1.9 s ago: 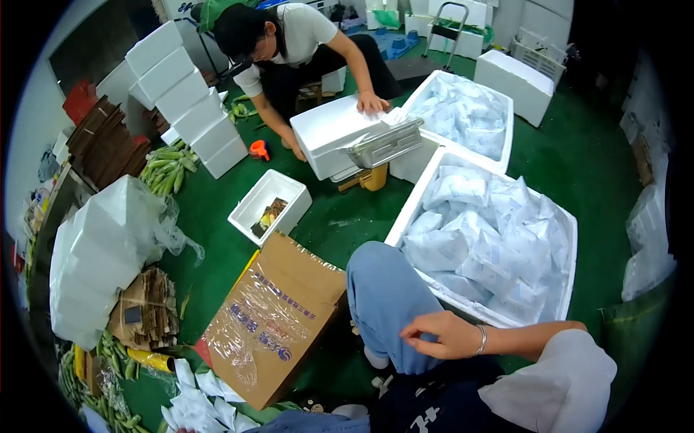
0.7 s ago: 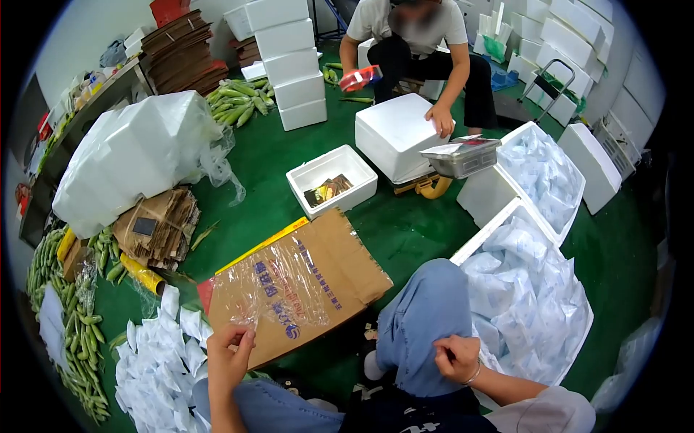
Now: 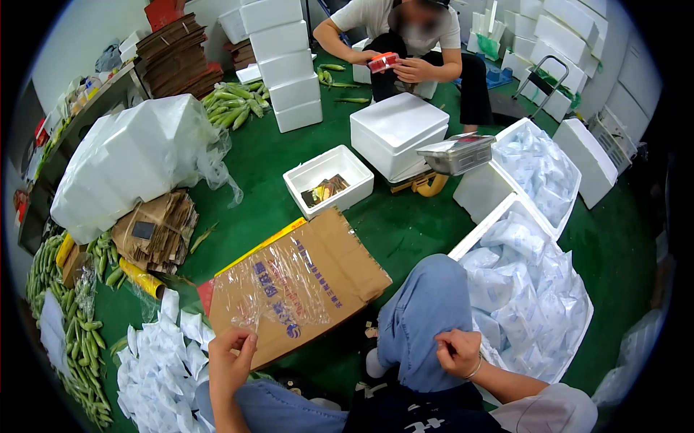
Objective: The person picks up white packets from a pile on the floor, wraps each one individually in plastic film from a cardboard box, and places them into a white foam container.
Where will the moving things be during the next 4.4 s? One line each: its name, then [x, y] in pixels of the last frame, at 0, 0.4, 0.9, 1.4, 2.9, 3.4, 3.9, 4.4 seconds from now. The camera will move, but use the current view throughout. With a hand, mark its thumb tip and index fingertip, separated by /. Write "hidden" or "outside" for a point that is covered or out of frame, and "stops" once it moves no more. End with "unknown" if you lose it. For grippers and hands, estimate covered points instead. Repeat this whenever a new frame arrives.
left hand: [252, 338]/[252, 340] [253, 339]/[252, 340] [254, 341]/[252, 342] [253, 341]/[252, 342] [252, 340]/[252, 343] [257, 340]/[255, 343] [293, 315]/[288, 319] [284, 317]/[281, 321]

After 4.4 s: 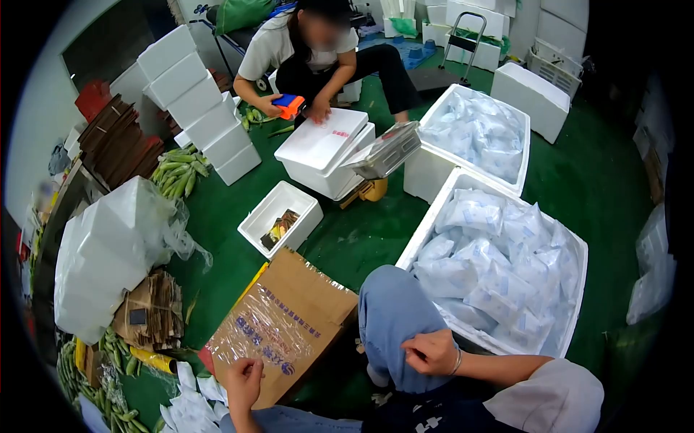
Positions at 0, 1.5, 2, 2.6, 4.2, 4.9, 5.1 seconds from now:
left hand: [260, 363]/[260, 366] [260, 362]/[260, 366] [262, 361]/[262, 364] [318, 310]/[316, 309] [284, 380]/[285, 382] outside outside
right hand: [410, 351]/[408, 349] [409, 350]/[406, 347] [411, 347]/[409, 345] [567, 306]/[576, 293] [583, 366]/[586, 362] [411, 415]/[428, 424] outside

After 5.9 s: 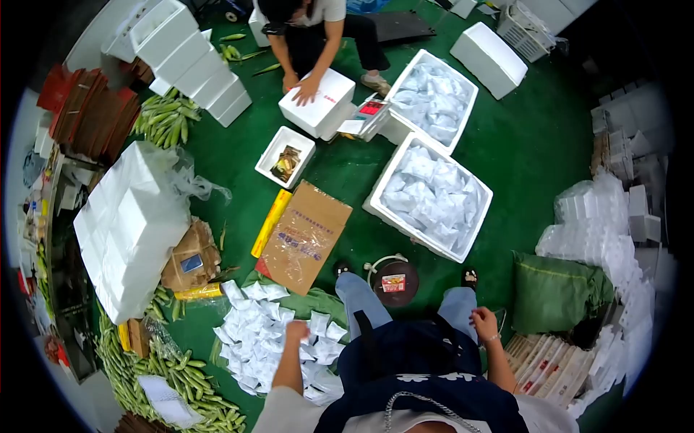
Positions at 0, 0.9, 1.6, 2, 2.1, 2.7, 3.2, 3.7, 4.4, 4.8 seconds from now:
large empty white foam container: [489, 60] [489, 60] [489, 60] [489, 60] [489, 60] [489, 60] [491, 60] [507, 52] [515, 44] [543, 76]
left hand: [310, 331]/[307, 332] [475, 280]/[471, 285] [510, 227]/[504, 230] [563, 162]/[562, 165] [558, 151]/[558, 154] [542, 148]/[541, 152] [535, 131]/[535, 136] [543, 112]/[544, 115] [568, 146]/[567, 150] [577, 202]/[576, 204]
right hand: [474, 314]/[473, 314] [525, 335]/[526, 335] [564, 277]/[563, 280] [582, 231]/[580, 234] [580, 210]/[578, 213] [535, 87]/[534, 81] [512, 79]/[512, 76] [545, 67]/[539, 66] [543, 42]/[538, 43] [558, 76]/[556, 75]

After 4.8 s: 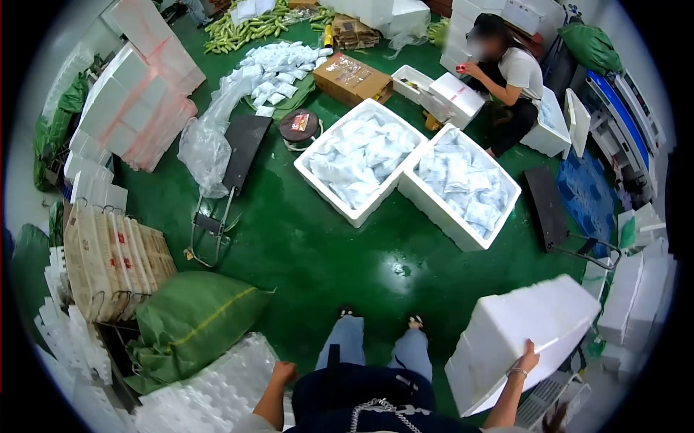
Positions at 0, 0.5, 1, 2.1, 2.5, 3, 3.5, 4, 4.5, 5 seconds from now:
large empty white foam container: [520, 341] [453, 295] [393, 100] [227, 100] [230, 103] [193, 122] [218, 118] [217, 123] [236, 106] [237, 101]
left hand: [296, 364]/[295, 366] [257, 249]/[260, 252] [260, 203]/[262, 208] [222, 177]/[222, 181] [241, 125]/[232, 117] [200, 135]/[192, 134] [234, 133]/[228, 133] [239, 136]/[234, 139] [249, 110]/[247, 114] [291, 48]/[290, 51]
right hand: [530, 341]/[529, 345] [455, 302]/[463, 314] [339, 163]/[355, 155] [243, 140]/[244, 137] [296, 154]/[299, 153] [290, 138]/[292, 139] [293, 124]/[295, 126] [306, 135]/[311, 138] [332, 70]/[335, 72] [340, 65]/[342, 67]

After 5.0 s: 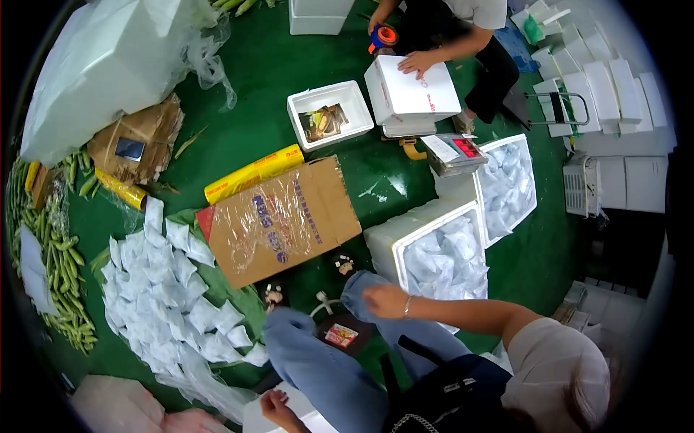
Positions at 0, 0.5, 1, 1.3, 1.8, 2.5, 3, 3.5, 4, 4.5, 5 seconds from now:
white packet: [240, 337] [240, 337] [240, 337] [240, 337] [235, 335] [214, 340] [276, 221] [272, 238] [261, 240] [271, 237] [277, 266]
clear plastic film sheet: [266, 224] [266, 224] [266, 224] [266, 224] [266, 224] [266, 224] [266, 224] [266, 224] [255, 223] [259, 220] [271, 251]
left hand: [274, 391]/[277, 391] [266, 288]/[266, 286] [268, 335]/[271, 331] [242, 327]/[235, 328] [233, 331]/[229, 345] [231, 345]/[214, 344] [271, 244]/[260, 217] [270, 256]/[262, 232] [242, 269]/[242, 273] [259, 250]/[262, 235] [276, 263]/[269, 254]
right hand: [369, 306]/[367, 299] [294, 261]/[292, 252] [311, 304]/[307, 295] [345, 336]/[338, 331] [331, 307]/[329, 304] [329, 280]/[326, 274] [308, 257]/[299, 249] [288, 246]/[275, 224] [283, 250]/[266, 228] [281, 254]/[280, 230] [282, 251]/[278, 243]

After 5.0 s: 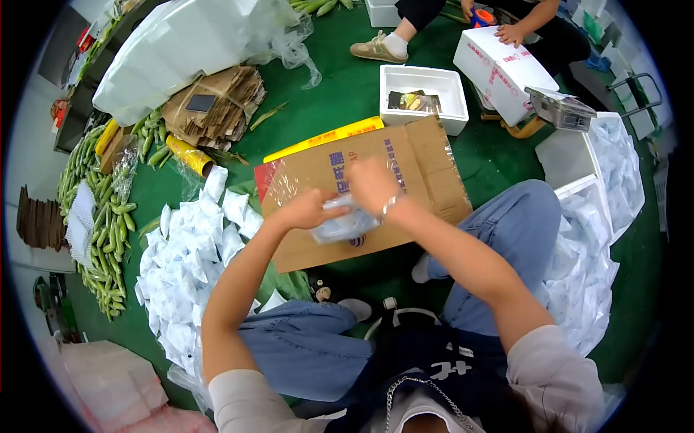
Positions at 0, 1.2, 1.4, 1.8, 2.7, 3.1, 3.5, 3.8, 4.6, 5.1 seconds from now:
white packet: [345, 220] [374, 315] [372, 333] [388, 259] [419, 263] [423, 351] [386, 333] [355, 357] outside hidden
clear plastic film sheet: [343, 214] [358, 317] [356, 330] [348, 241] [381, 248] [379, 334] [347, 314] [355, 331] outside hidden
left hand: [342, 206]/[336, 197] [397, 294]/[391, 309] [396, 310]/[390, 325] [362, 264]/[345, 241] [412, 274]/[389, 254] [367, 315]/[385, 299] [376, 304]/[396, 302] [369, 326]/[395, 331] outside [281, 329]/[260, 313]
right hand: [354, 184]/[351, 174] [329, 205]/[323, 194] [344, 227]/[342, 211] [392, 201]/[388, 203] [376, 220]/[380, 226] [396, 312]/[408, 330] [395, 274]/[398, 285] [370, 307]/[382, 311] [360, 256]/[365, 266] [369, 263]/[370, 270]

